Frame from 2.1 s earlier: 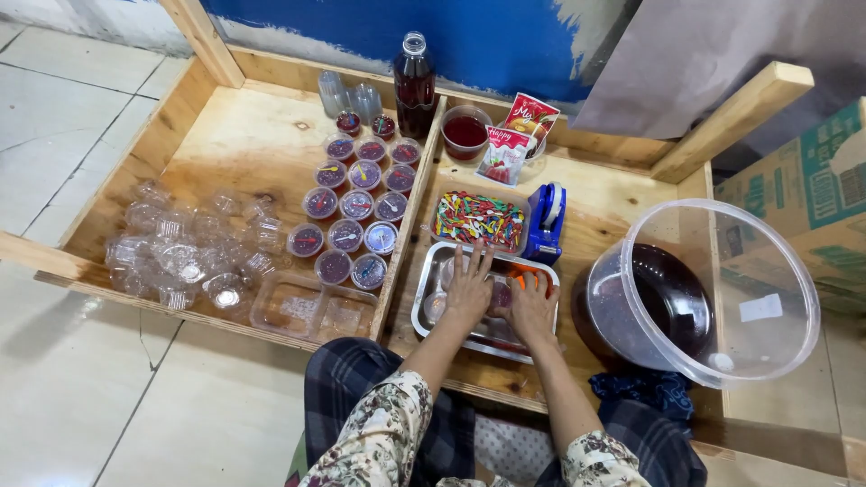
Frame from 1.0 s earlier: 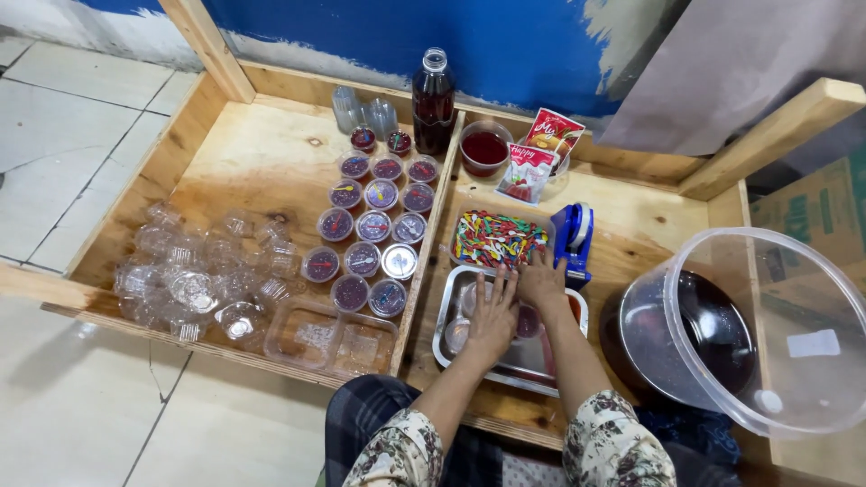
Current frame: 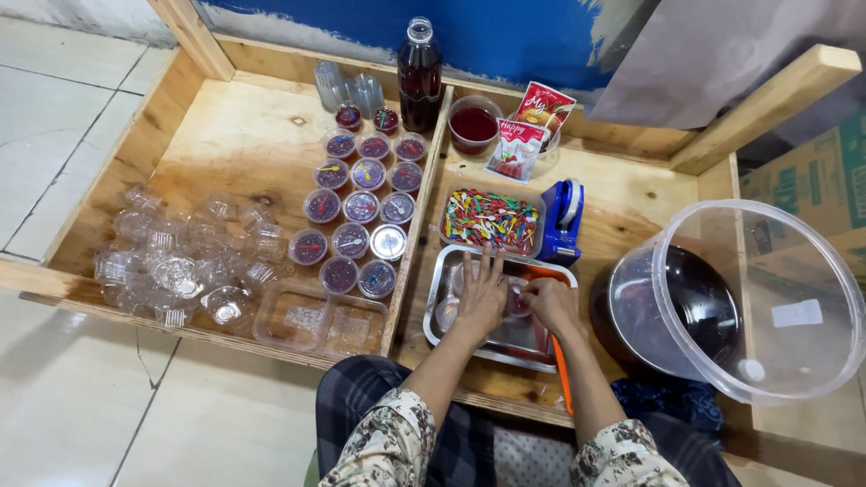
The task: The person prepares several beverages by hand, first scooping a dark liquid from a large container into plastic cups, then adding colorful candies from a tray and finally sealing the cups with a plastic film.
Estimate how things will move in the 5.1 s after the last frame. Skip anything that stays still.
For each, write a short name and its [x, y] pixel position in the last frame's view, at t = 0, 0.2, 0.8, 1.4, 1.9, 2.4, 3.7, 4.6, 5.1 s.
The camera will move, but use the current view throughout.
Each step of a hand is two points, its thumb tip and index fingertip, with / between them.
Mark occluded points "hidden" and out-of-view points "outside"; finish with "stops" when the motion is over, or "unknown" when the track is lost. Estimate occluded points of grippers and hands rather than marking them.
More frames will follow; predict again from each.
lidded plastic cup of dark drink: [517, 299] [517, 299] [517, 299] [517, 298] [524, 296] [515, 298] [434, 225] [408, 141] [404, 139]
tiny white plastic spoon: [520, 291] [518, 292] [518, 293] [517, 295] [523, 294] [516, 292] [436, 223] [409, 140] [405, 138]
left hand: [500, 306]/[506, 278] [502, 312]/[505, 278] [508, 316]/[505, 278] [517, 321]/[507, 269] [519, 318]/[510, 269] [525, 327]/[505, 275] [420, 229]/[415, 221] [399, 146]/[390, 140] [397, 145]/[387, 134]
right hand: [523, 295]/[522, 293] [525, 294]/[521, 292] [518, 298]/[518, 292] [530, 292]/[534, 286] [532, 288]/[534, 285] [527, 291]/[530, 281] [450, 226]/[447, 226] [421, 111]/[411, 126] [408, 104]/[428, 131]

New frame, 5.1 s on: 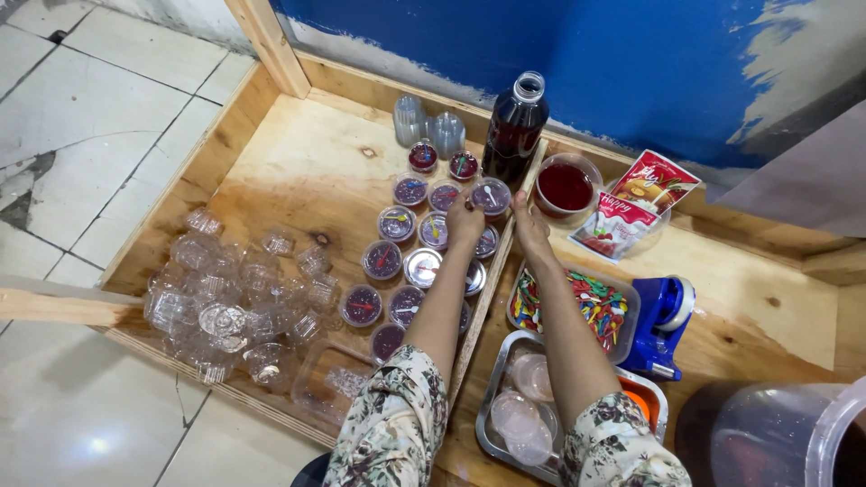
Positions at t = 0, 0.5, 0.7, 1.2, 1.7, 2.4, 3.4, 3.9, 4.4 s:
small clear plastic cup: hidden hidden hidden hidden [567, 372] [624, 401] [646, 405] [633, 385] [661, 416]
orange plastic ladle: [637, 406] [637, 406] [637, 406] [637, 406] [637, 406] [637, 406] [636, 426] outside [741, 430]
stack of clear plastic cups: [534, 376] [534, 376] [534, 376] [535, 368] [551, 375] [559, 396] [582, 431] stops
left hand: [482, 208]/[471, 191] [487, 217]/[470, 199] [495, 247]/[489, 230] [521, 342]/[523, 330] [531, 368]/[531, 354] [551, 380]/[540, 361] [672, 436]/[627, 376] [669, 415]/[614, 359] [696, 450]/[647, 380]
right hand: [514, 184]/[526, 205] [536, 201]/[520, 209] [542, 238]/[540, 229] [532, 395]/[542, 353] [567, 390]/[584, 356] [638, 403]/[650, 377] outside outside [801, 478]/[797, 470]

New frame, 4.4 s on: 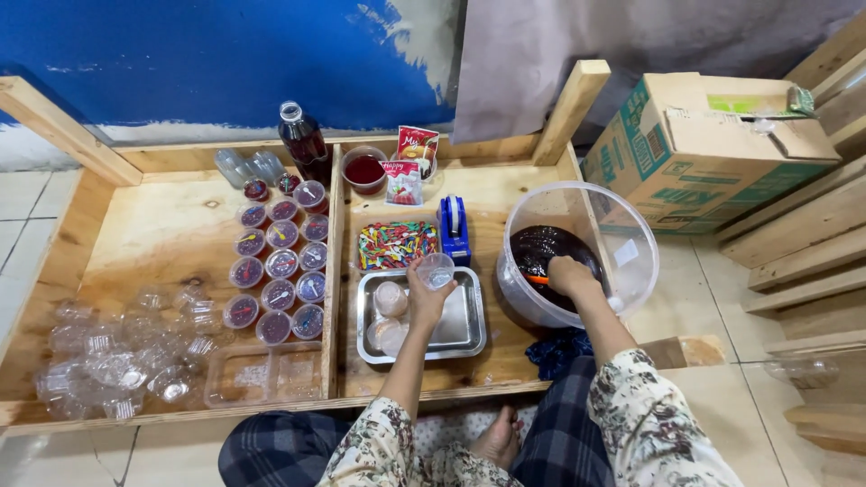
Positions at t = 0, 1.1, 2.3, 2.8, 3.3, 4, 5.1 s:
small clear plastic cup: [434, 272] [439, 279] [452, 286] [445, 287] [453, 288] stops
orange plastic ladle: [540, 280] [534, 261] [548, 284] [544, 254] [534, 281] hidden [563, 259]
left hand: [458, 280]/[421, 256] [460, 290]/[426, 265] [471, 298]/[439, 272] [464, 299]/[431, 273] [470, 298]/[437, 273] [467, 300]/[435, 274] [473, 303]/[441, 275]
right hand: [553, 281]/[554, 279] [550, 257]/[547, 255] [558, 278]/[559, 277] [560, 251]/[557, 251] [549, 274]/[546, 274] [583, 265]/[581, 270] [587, 259]/[585, 260]

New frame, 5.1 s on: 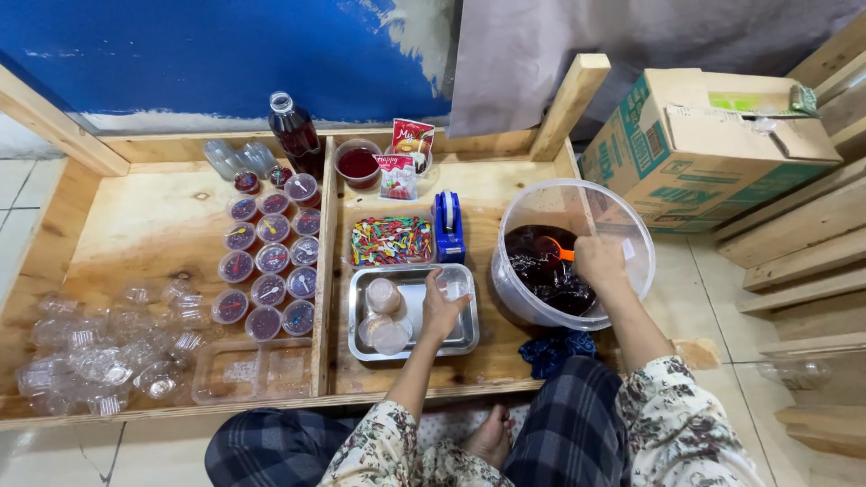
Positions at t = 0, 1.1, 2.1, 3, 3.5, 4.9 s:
small clear plastic cup: [453, 283] [474, 261] [472, 260] [467, 269] [474, 273] [472, 263]
orange plastic ladle: [562, 253] [527, 255] [558, 236] [554, 272] [570, 258] [502, 259]
left hand: [470, 297]/[439, 268] [491, 284]/[461, 243] [489, 279]/[459, 242] [485, 286]/[455, 249] [492, 291]/[462, 252] [489, 282]/[459, 245]
right hand: [586, 254]/[583, 255] [564, 274]/[566, 260] [597, 272]/[593, 254] [582, 293]/[586, 280] [609, 283]/[608, 268] [556, 292]/[547, 284]

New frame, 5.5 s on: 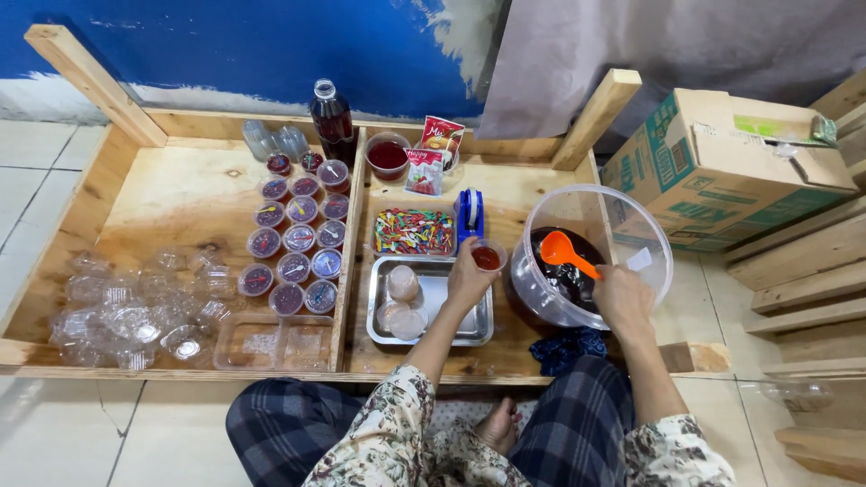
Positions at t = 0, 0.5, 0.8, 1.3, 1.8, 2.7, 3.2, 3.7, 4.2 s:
small clear plastic cup: [487, 257] [486, 258] [488, 257] [488, 253] [478, 251] [474, 259] [468, 260] [451, 275] [444, 289]
orange plastic ladle: [572, 258] [558, 274] [573, 255] [536, 249] [511, 245] [572, 255] [564, 243] [493, 271] [477, 292]
left hand: [502, 273]/[477, 236] [501, 276]/[477, 238] [503, 277]/[479, 238] [502, 273]/[479, 233] [494, 270]/[468, 233] [487, 274]/[464, 239] [483, 278]/[458, 243] [464, 289]/[438, 260] [456, 303]/[431, 276]
right hand: [599, 280]/[594, 271] [586, 288]/[582, 282] [617, 284]/[613, 273] [579, 275]/[576, 262] [557, 277]/[554, 266] [604, 302]/[605, 283] [592, 303]/[589, 286] [524, 332]/[520, 313] [500, 347]/[489, 324]

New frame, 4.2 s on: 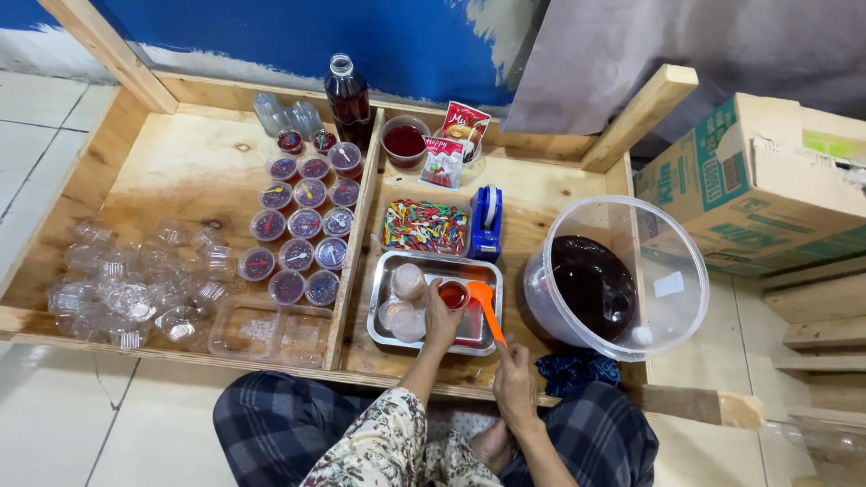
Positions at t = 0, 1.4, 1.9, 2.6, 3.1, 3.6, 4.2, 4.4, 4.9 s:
orange plastic ladle: [489, 313] [465, 310] stops
clear round plastic lid: hidden hidden [403, 318] [411, 318] [476, 285] [449, 279] stops
left hand: [465, 309]/[441, 278] [417, 314]/[424, 297] [395, 322]/[393, 318] [390, 316]/[388, 300] [420, 313]/[423, 296] [433, 282]/[435, 265] [437, 275]/[435, 264] stops
right hand: [507, 364]/[498, 338] [440, 320]/[436, 308] [414, 324]/[409, 310] [424, 305]/[427, 304] [471, 278]/[477, 277] [449, 295]/[452, 289] [454, 295]/[459, 270] [454, 291]/[458, 269] [460, 293]/[466, 273]

